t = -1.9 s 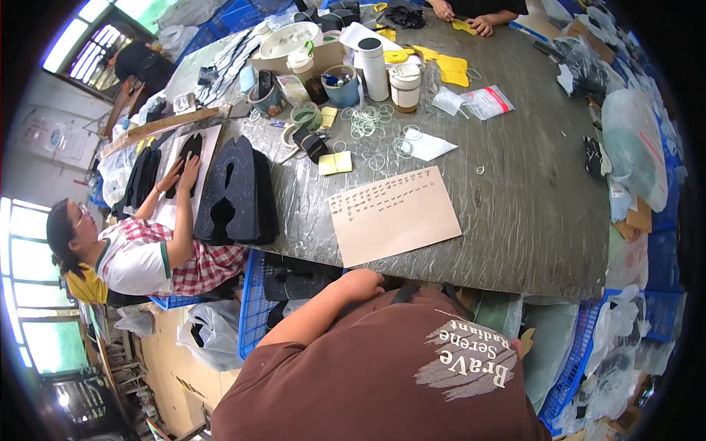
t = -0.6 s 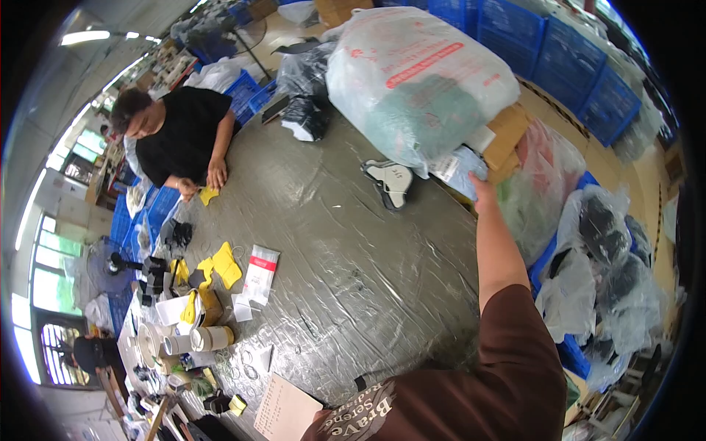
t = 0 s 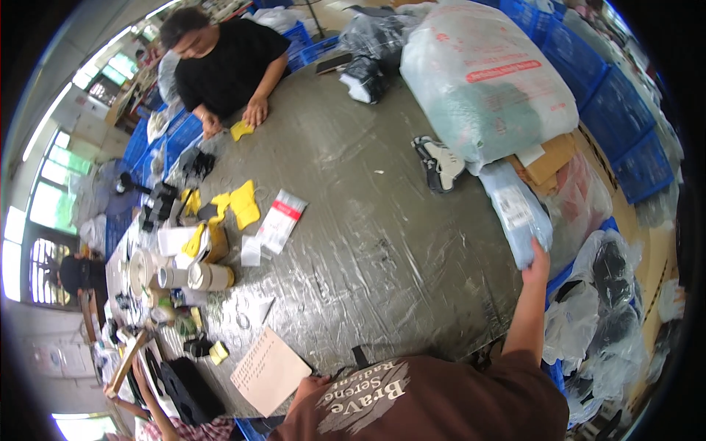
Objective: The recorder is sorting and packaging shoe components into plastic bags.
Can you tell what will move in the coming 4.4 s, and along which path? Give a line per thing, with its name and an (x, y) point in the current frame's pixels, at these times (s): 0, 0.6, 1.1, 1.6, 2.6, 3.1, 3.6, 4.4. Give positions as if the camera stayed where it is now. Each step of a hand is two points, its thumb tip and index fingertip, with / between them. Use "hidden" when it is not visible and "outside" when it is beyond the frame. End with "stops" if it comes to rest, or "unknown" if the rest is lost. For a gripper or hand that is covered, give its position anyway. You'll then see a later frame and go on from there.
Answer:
light blue mailer bag: (516, 212) (366, 330) stops
stack of black and grey shoe pieces: (439, 163) (439, 163) (437, 160) (420, 161) (374, 219) (377, 232) (380, 235) (360, 299)
left hand: (327, 380)/(324, 389) (321, 339)/(323, 333) (290, 361)/(288, 355) (322, 279)/(320, 268) (361, 194)/(359, 180) (373, 223)/(373, 204) (389, 233)/(371, 207) (247, 339)/(246, 339)
right hand: (532, 239)/(531, 234) (433, 288)/(440, 279) (439, 160)/(445, 165) (419, 178)/(440, 161) (393, 239)/(399, 210) (384, 261)/(394, 213) (390, 260)/(395, 208) (394, 309)/(373, 285)

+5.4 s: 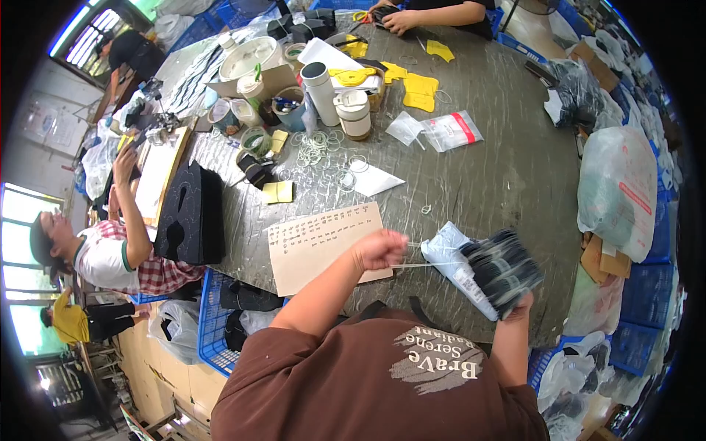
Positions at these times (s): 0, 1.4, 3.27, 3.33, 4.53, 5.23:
stack of black and grey shoe pieces: (502, 271) (438, 274) (469, 262) (479, 254) (408, 292) (448, 245)
pale rubber band: hidden (338, 163) hidden (431, 238) hidden hidden
left hand: (402, 237)/(397, 246) (336, 166)/(337, 166) (420, 231)/(424, 232) (415, 232)/(416, 233) (437, 242)/(429, 244) (431, 255)/(426, 243)
right hand: (521, 297)/(500, 247) (456, 290)/(445, 262) (500, 285)/(484, 251) (497, 263)/(481, 239) (452, 307)/(432, 259) (444, 262)/(481, 234)

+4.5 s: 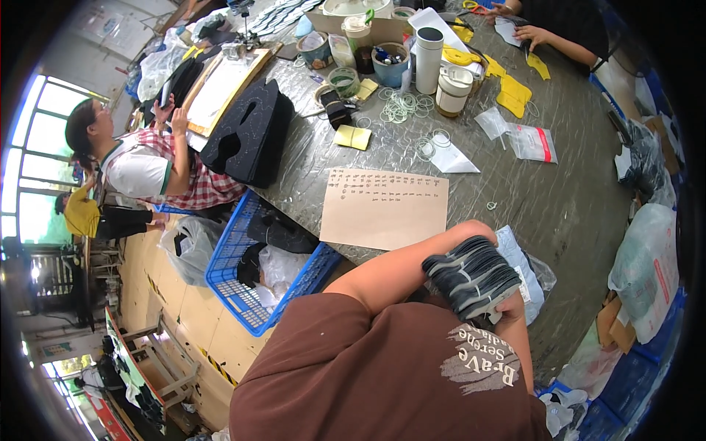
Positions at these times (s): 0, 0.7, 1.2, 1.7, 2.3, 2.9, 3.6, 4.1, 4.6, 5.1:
light blue mailer bag: (521, 273) (521, 273) (521, 273) (521, 273) (521, 273) (521, 273) (521, 273) (521, 273) (544, 286) (553, 303)
stack of black and grey shoe pieces: (472, 278) (512, 248) (462, 267) (499, 267) (581, 323) (596, 274) (612, 250) (614, 256) stops
clear plastic bag of white parts: (542, 273) (542, 273) (542, 273) (542, 273) (542, 273) (542, 273) (542, 273) (542, 273) (528, 268) (514, 309)
left hand: (493, 243)/(486, 242) (487, 252)/(486, 239) (462, 257)/(466, 228) (435, 206)/(443, 197) (463, 250)/(462, 244) (455, 252)/(453, 245) (445, 255)/(443, 248) (447, 252)/(439, 248) (473, 254)/(473, 237) (474, 290)/(483, 290)
right hand: (496, 308)/(490, 256) (494, 264)/(535, 252) (444, 285)/(480, 255) (471, 293)/(521, 265) (579, 323)/(578, 319) (592, 272)/(590, 267) (617, 251)/(612, 256) (614, 269)/(608, 274) (520, 281)/(520, 277) (519, 308)/(523, 299)

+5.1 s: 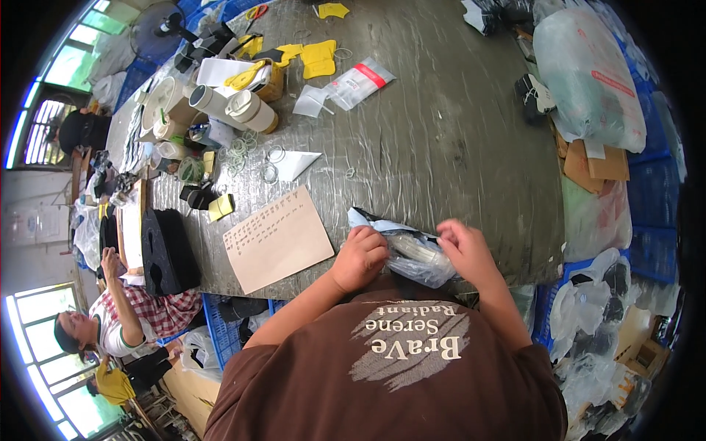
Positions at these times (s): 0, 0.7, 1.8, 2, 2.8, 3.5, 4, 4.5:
light blue mailer bag: (399, 245) (431, 218) (379, 199) (382, 206) (394, 211) (397, 218) (412, 238) (408, 231)
clear plastic bag of white parts: (417, 255) (404, 222) (379, 228) (375, 221) (395, 218) (391, 227) (406, 235) (402, 237)
left hand: (381, 258)/(384, 254) (315, 232)/(314, 231) (364, 212)/(367, 202) (345, 210)/(349, 202) (375, 190)/(373, 188) (373, 186)/(366, 179) (378, 190)/(380, 187) (372, 190)/(374, 182)
right hand: (437, 244)/(435, 233) (432, 196)/(437, 193) (409, 203)/(407, 192) (420, 202)/(417, 191) (398, 169)/(395, 161) (402, 184)/(403, 171) (393, 185)/(397, 183) (402, 187)/(403, 194)

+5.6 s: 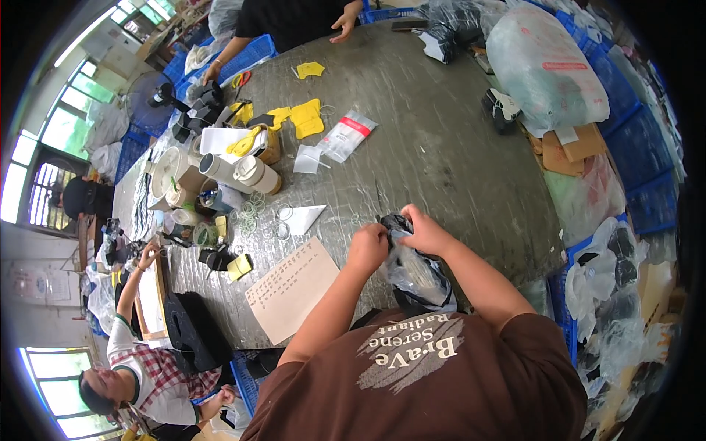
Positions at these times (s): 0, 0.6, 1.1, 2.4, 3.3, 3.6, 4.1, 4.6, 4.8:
light blue mailer bag: (417, 265) (421, 254) (425, 268) (434, 268) (440, 277) (440, 266) (435, 264) (438, 265) (436, 260)
clear plastic bag of white parts: (415, 271) (418, 248) (400, 270) (410, 273) (416, 256) (418, 260) (420, 230) (429, 253) (422, 247)
left hand: (387, 238)/(383, 230) (384, 228)/(389, 228) (392, 228)/(386, 220) (385, 229)/(386, 232) (394, 225)/(398, 234) (382, 235)/(384, 244) (389, 241)/(392, 248) (406, 230)/(401, 236) (393, 223)/(391, 227)
right hand: (400, 231)/(401, 218) (413, 206)/(411, 204) (400, 218)/(403, 215) (405, 230)/(402, 225) (415, 263)/(418, 248) (419, 266)/(420, 261) (431, 241)/(433, 212) (429, 269)/(430, 251) (424, 264)/(423, 242)

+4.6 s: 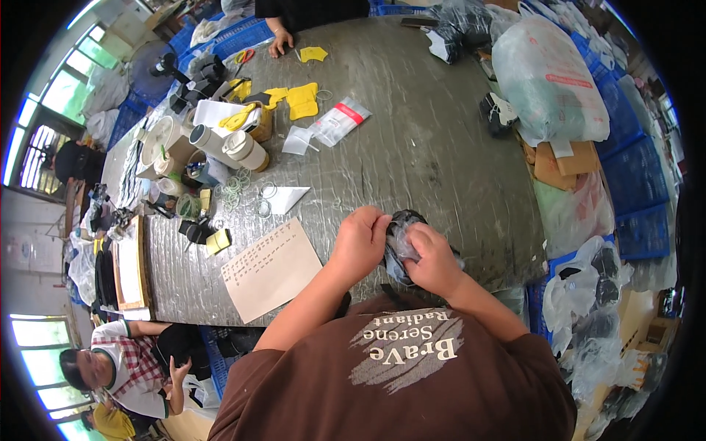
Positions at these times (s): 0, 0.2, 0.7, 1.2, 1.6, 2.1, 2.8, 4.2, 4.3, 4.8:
light blue mailer bag: (414, 256) (413, 251) (380, 250) (374, 241) (421, 277) hidden hidden hidden hidden hidden
clear plastic bag of white parts: (405, 243) (399, 236) (463, 214) (475, 214) (481, 215) (481, 215) (457, 247) (469, 265) (470, 265) (471, 259)
left hand: (385, 217)/(379, 222) (372, 210)/(370, 214) (329, 218)/(330, 225) (291, 223)/(305, 220) (363, 228)/(377, 231) (395, 273)/(393, 266) (418, 239)/(407, 232) (425, 261)/(419, 246) (428, 259)/(422, 246) (447, 234)/(445, 224)
right hand: (404, 259)/(406, 240) (399, 254)/(401, 231) (498, 207)/(497, 193) (514, 234)/(504, 226) (468, 286)/(479, 247) (483, 364)/(493, 368) (505, 230)/(498, 228) (480, 276)/(483, 269) (477, 272)/(480, 265) (474, 245)/(468, 232)

